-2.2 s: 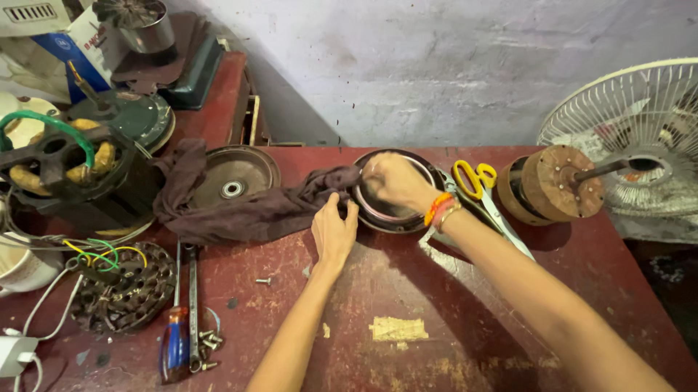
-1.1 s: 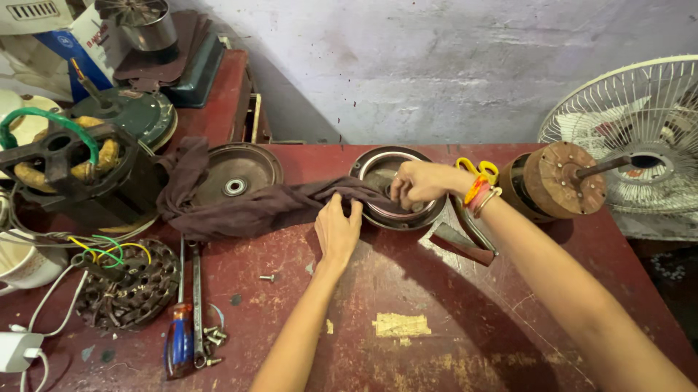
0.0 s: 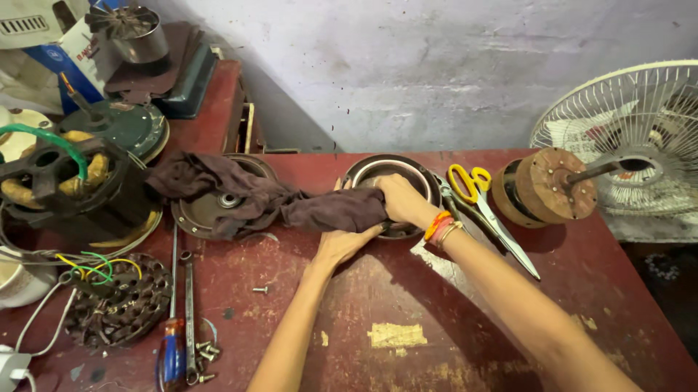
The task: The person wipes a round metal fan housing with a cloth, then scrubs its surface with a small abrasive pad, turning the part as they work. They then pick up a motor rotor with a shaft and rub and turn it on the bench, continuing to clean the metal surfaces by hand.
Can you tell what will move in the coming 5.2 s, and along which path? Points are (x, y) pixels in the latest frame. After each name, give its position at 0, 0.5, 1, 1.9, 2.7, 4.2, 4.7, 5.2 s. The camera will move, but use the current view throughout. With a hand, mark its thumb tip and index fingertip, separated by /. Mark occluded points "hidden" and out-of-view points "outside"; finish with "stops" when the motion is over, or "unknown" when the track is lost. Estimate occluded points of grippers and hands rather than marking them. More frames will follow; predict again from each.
dark maroon cloth: (262, 199) (261, 200) (262, 199) (262, 198) (254, 198) (235, 180) (236, 179) (240, 188)
left hand: (377, 222)/(363, 203) (377, 226)/(357, 202) (376, 223)/(362, 208) (376, 224)/(359, 215) (292, 165)/(305, 165) (363, 162)/(364, 129) (363, 173)/(370, 153) (359, 214)/(372, 197)
right hand: (381, 194)/(371, 185) (385, 195)/(366, 184) (374, 174)/(373, 171) (377, 182)/(368, 177) (364, 207)/(356, 150) (397, 183)/(404, 148) (398, 184)/(402, 152) (402, 181)/(397, 155)

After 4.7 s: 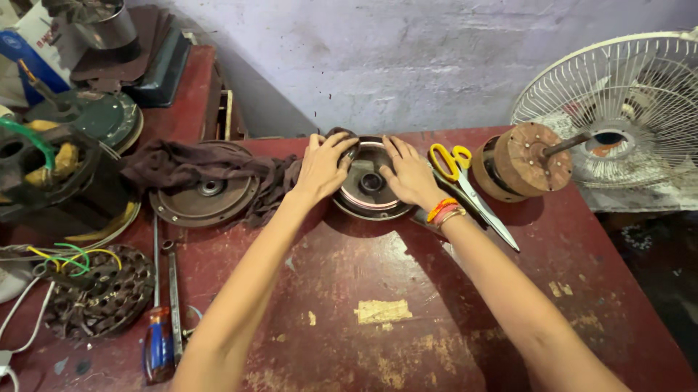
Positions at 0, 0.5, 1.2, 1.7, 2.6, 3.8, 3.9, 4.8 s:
dark maroon cloth: (218, 169) (222, 177) (186, 193) stops
domed brown metal fan housing: (372, 179) (370, 179) (372, 178) (376, 169) (358, 183) (360, 190) stops
small gray abrasive pad: (423, 220) (423, 220) (424, 222) (424, 224) (431, 222) (379, 166) (377, 166) (357, 171)
left hand: (347, 159)/(354, 138) (345, 199)/(356, 181) (363, 234)/(364, 180) (385, 199)/(378, 175) (322, 174)/(330, 187) (345, 204)/(371, 219) (348, 199)/(374, 209) (331, 180)/(336, 158)
right hand: (383, 169)/(386, 135) (386, 165)/(380, 139) (408, 205)/(426, 164) (413, 223)/(422, 194) (422, 219)/(428, 205) (393, 167)/(377, 140) (391, 165)/(380, 141) (363, 176)/(353, 157)

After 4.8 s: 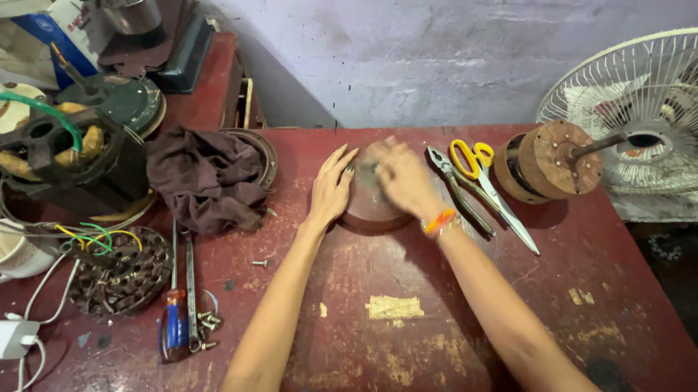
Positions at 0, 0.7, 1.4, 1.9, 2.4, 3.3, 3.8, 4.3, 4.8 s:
small gray abrasive pad: (374, 164) (360, 176) (378, 164) (363, 183) (371, 165) (377, 164) (364, 176) (376, 167) (396, 170)
left hand: (347, 172)/(353, 151) (347, 167)/(354, 153) (342, 167)/(352, 155) (341, 166)/(352, 155) (341, 166)/(351, 157) (341, 165)/(351, 156) (346, 166)/(352, 154) (363, 187)/(359, 154) (364, 185)/(360, 155)
right hand: (380, 169)/(370, 150) (367, 182)/(358, 161) (370, 165)/(365, 155) (363, 186)/(355, 176) (374, 173)/(370, 159) (377, 175)/(370, 154) (372, 182)/(363, 160) (380, 182)/(374, 155) (399, 179)/(385, 166)

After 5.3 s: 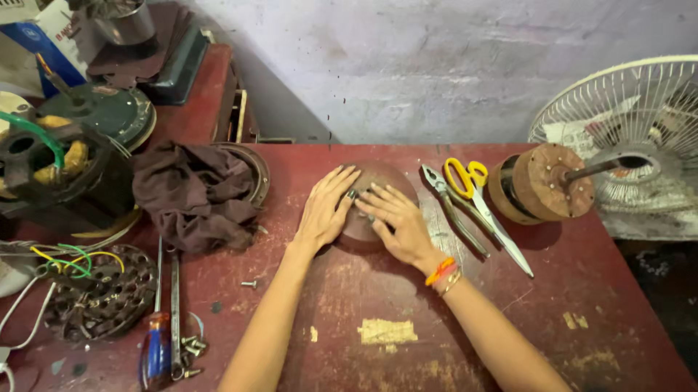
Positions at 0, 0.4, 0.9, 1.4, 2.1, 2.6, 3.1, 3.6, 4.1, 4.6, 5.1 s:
small gray abrasive pad: (364, 205) (385, 192) (370, 208) (394, 192) (380, 210) (386, 210) (402, 189) (368, 191) (354, 186) (371, 173) (343, 181)
left hand: (350, 195)/(356, 171) (350, 196)/(353, 171) (351, 195)/(354, 169) (350, 195)/(353, 170) (350, 196)/(353, 170) (350, 197)/(354, 170) (350, 195)/(353, 170) (349, 197)/(353, 170) (342, 195)/(348, 168) (336, 190)/(332, 159) (333, 190)/(331, 161)
right hand: (377, 215)/(363, 197) (388, 197)/(379, 197) (380, 216)/(368, 202) (398, 202)/(388, 188) (389, 211)/(382, 207) (396, 205)/(388, 199) (397, 192)/(391, 182) (375, 199)/(363, 187) (369, 193)/(356, 180) (364, 186)/(359, 163) (351, 190)/(343, 173)

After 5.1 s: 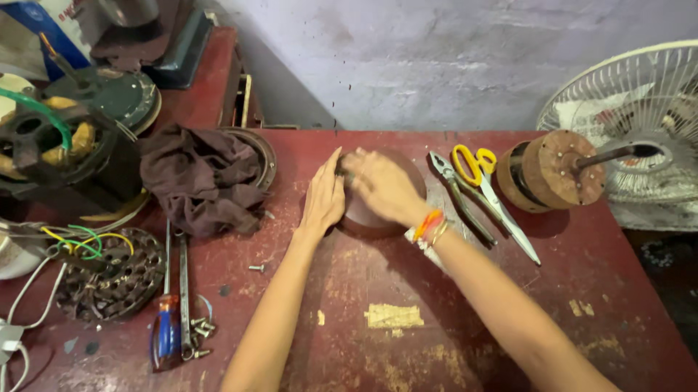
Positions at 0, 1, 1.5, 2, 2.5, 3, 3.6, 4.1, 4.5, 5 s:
small gray abrasive pad: (348, 169) (385, 165) (384, 175) (373, 191) (406, 185) (392, 191) (395, 189) (373, 196) (392, 176) (382, 169)
left hand: (337, 178)/(336, 149) (374, 205)/(365, 157) (362, 193)/(365, 159) (357, 191)/(364, 160) stops
right hand: (355, 178)/(348, 161) (374, 181)/(382, 153) (393, 186)/(379, 172) (383, 202)/(373, 187) (397, 188)/(394, 185) (390, 195)/(388, 197) (390, 191)/(390, 187) (377, 204)/(374, 198) (390, 192)/(383, 166) (379, 184)/(376, 158)

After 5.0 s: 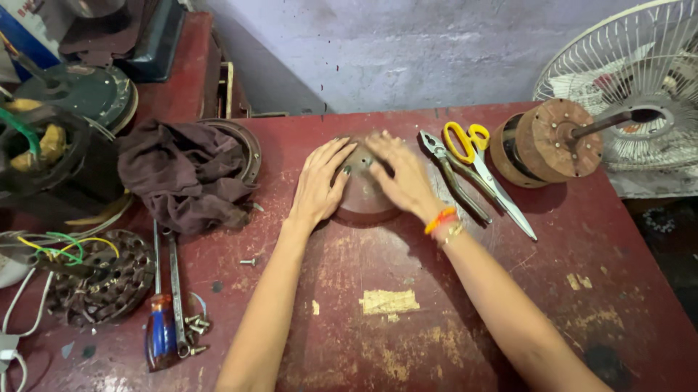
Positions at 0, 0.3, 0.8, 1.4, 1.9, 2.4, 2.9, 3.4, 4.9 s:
small gray abrasive pad: (375, 151) (371, 143) (372, 143) (363, 172) (397, 155) (358, 174) (378, 169) (386, 157) (366, 164)
right hand: (373, 167)/(368, 140) (370, 148)/(364, 135) (374, 140)/(367, 133) (369, 186)/(361, 166) (390, 164)/(385, 146) (369, 193)/(355, 174) (377, 181)/(371, 160) (386, 168)/(376, 158) (373, 183)/(364, 162)

